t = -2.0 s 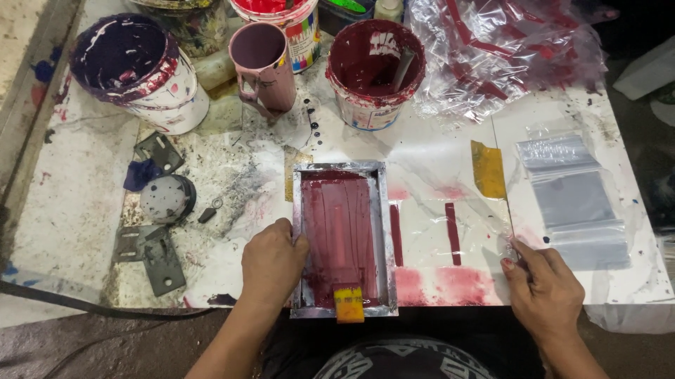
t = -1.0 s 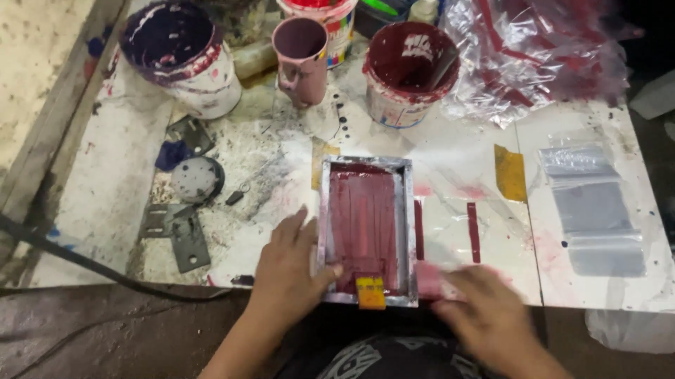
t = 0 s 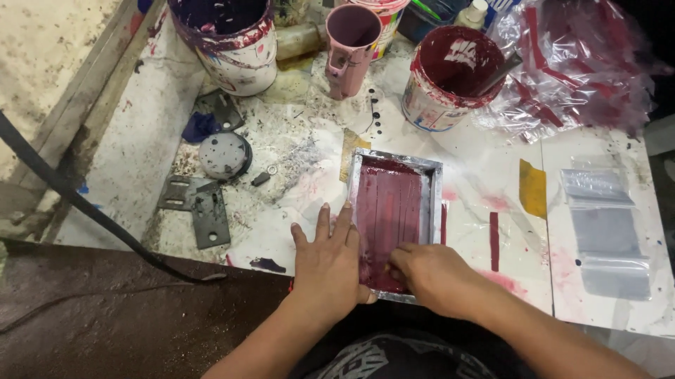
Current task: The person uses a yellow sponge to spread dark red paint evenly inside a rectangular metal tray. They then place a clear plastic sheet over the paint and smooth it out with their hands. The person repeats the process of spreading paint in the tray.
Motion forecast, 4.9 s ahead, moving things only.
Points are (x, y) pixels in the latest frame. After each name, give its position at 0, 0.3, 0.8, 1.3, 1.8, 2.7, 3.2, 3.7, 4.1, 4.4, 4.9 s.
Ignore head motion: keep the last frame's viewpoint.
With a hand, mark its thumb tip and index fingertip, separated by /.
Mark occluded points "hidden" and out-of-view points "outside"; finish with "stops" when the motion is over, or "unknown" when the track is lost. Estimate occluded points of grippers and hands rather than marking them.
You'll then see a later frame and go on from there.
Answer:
small yellow squeegee: (391, 268) (394, 242) (402, 198) (395, 182) (397, 184) (394, 177) (394, 171) (390, 195) (381, 272) (402, 182) (396, 181)
right hand: (404, 274)/(404, 274) (395, 245)/(399, 261) (412, 191)/(418, 189) (403, 178)/(406, 169) (408, 181)/(414, 176) (401, 172)/(405, 171) (397, 171)/(406, 171) (398, 196)/(404, 204) (404, 275)/(400, 272) (410, 176)/(409, 179) (406, 178)/(410, 182)

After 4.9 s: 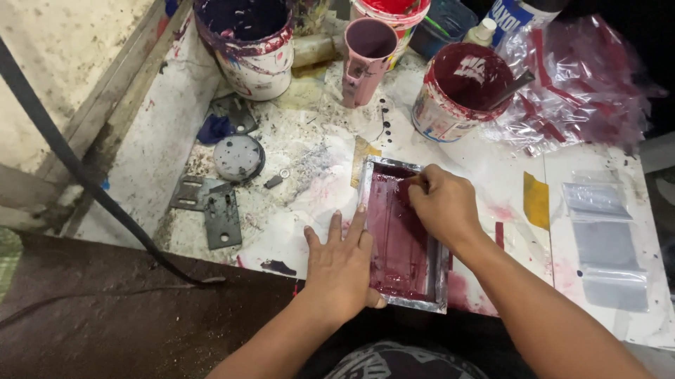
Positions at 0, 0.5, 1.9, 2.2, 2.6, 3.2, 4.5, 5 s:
small yellow squeegee: (406, 189) (394, 174) (405, 189) (410, 176) (398, 185) (407, 242) (395, 226) (409, 255)
left hand: (383, 306)/(363, 247) (383, 306)/(364, 244) (383, 307)/(364, 244) (383, 306)/(365, 242) (384, 307)/(363, 243) (386, 309)/(366, 239) (385, 306)/(366, 238) (386, 306)/(368, 231)
right hand: (418, 187)/(421, 191) (398, 168)/(404, 169) (417, 184)/(418, 186) (414, 177)/(426, 179) (402, 188)/(403, 184) (413, 239)/(413, 245) (402, 233)/(402, 229) (414, 252)/(406, 257)

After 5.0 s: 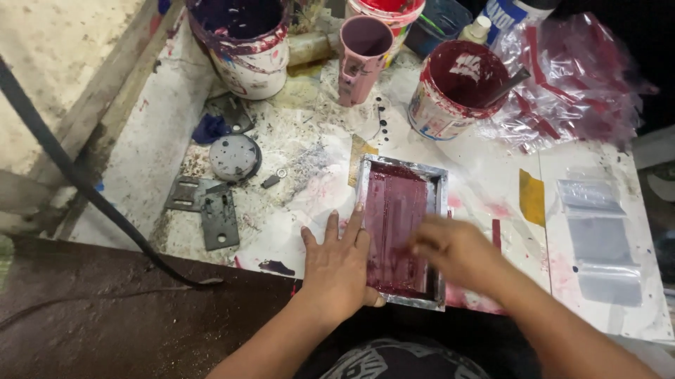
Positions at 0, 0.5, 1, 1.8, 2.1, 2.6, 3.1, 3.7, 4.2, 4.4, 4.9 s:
small yellow squeegee: (406, 253) (406, 184) (404, 184) (390, 192) (388, 281) (401, 174) (401, 283) (395, 213) (386, 287) (385, 287) (389, 281)
left hand: (384, 305)/(366, 229) (382, 305)/(362, 242) (383, 306)/(361, 242) (384, 305)/(362, 240) (383, 305)/(362, 235) (384, 305)/(362, 233) (382, 304)/(362, 234) (382, 304)/(361, 237) (381, 304)/(360, 235) (378, 303)/(360, 233) (372, 264)/(358, 237)
right hand: (412, 251)/(404, 255) (410, 183)/(411, 172) (407, 187)/(412, 187) (400, 197)/(395, 185) (400, 293)/(396, 288) (407, 171)/(405, 167) (412, 289)/(412, 291) (401, 215)/(397, 207) (394, 300)/(388, 288) (393, 302)/(389, 290) (399, 304)/(395, 291)

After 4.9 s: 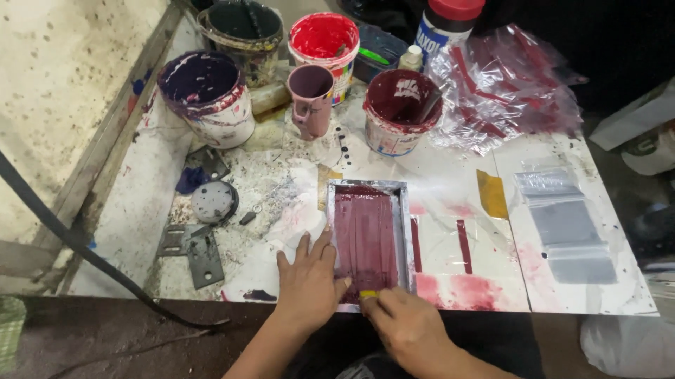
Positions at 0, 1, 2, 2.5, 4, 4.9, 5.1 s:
metal screen-printing frame with dark red paint: (367, 243) (369, 248) (342, 234) (271, 226) (248, 210) stops
small yellow squeegee: (368, 293) (237, 260) stops
left hand: (347, 279)/(333, 255) (339, 251)/(319, 246) (312, 240)/(304, 248) (232, 232)/(222, 230) (306, 214)/(292, 202) (329, 226)/(332, 225) (332, 225)/(331, 226)
right hand: (370, 311)/(366, 300) (513, 273)/(514, 260) (513, 271)/(513, 265) (517, 276)/(522, 258) (514, 271)/(519, 255) (504, 232)/(501, 227) (508, 231)/(507, 235)

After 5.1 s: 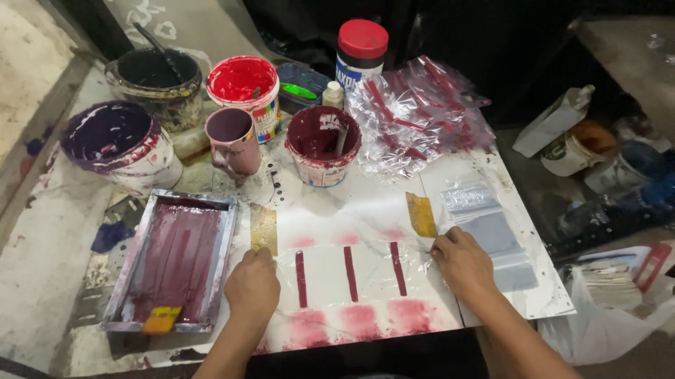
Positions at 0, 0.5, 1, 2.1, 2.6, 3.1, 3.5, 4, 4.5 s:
clear plastic sheet with red stripes: (351, 274) (359, 272) (388, 247) (472, 153) (434, 78) (411, 86) (416, 83) (414, 90) (409, 93)
left hand: (267, 264)/(267, 265) (268, 262)/(266, 267) (293, 223)/(285, 232) (353, 124)/(354, 124) (343, 71)/(345, 70) (335, 87)/(336, 88) (368, 80)/(371, 86) (376, 95)/(378, 103) (380, 107)/(379, 112)
right hand: (436, 250)/(437, 253) (454, 251)/(445, 250) (495, 238)/(480, 228) (576, 146)/(579, 136) (521, 58)/(508, 56) (465, 57)/(455, 59) (462, 50)/(452, 44) (446, 79)/(426, 82) (423, 117)/(422, 92)

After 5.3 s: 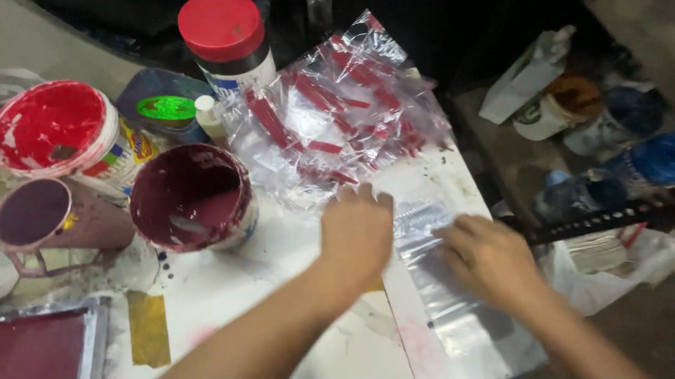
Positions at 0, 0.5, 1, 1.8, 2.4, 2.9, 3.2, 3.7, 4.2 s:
plain clear plastic sheet: (443, 282) (451, 280) (453, 289) (461, 322) (472, 322) (490, 323) (483, 330) (472, 314) (450, 317)
left hand: (376, 212)/(378, 206) (401, 260)/(414, 267) (412, 265)/(410, 262) (449, 304)/(433, 343) (457, 343)/(420, 312) (441, 278)/(468, 311) (451, 273)/(466, 283) (451, 255)/(423, 220) (386, 230)/(375, 220)
right hand: (441, 250)/(437, 237) (469, 313)/(468, 310) (467, 312)/(476, 311) (492, 330)/(501, 306) (522, 315)/(513, 311) (508, 318)/(511, 322) (510, 326)/(525, 330) (491, 365)/(505, 369) outside

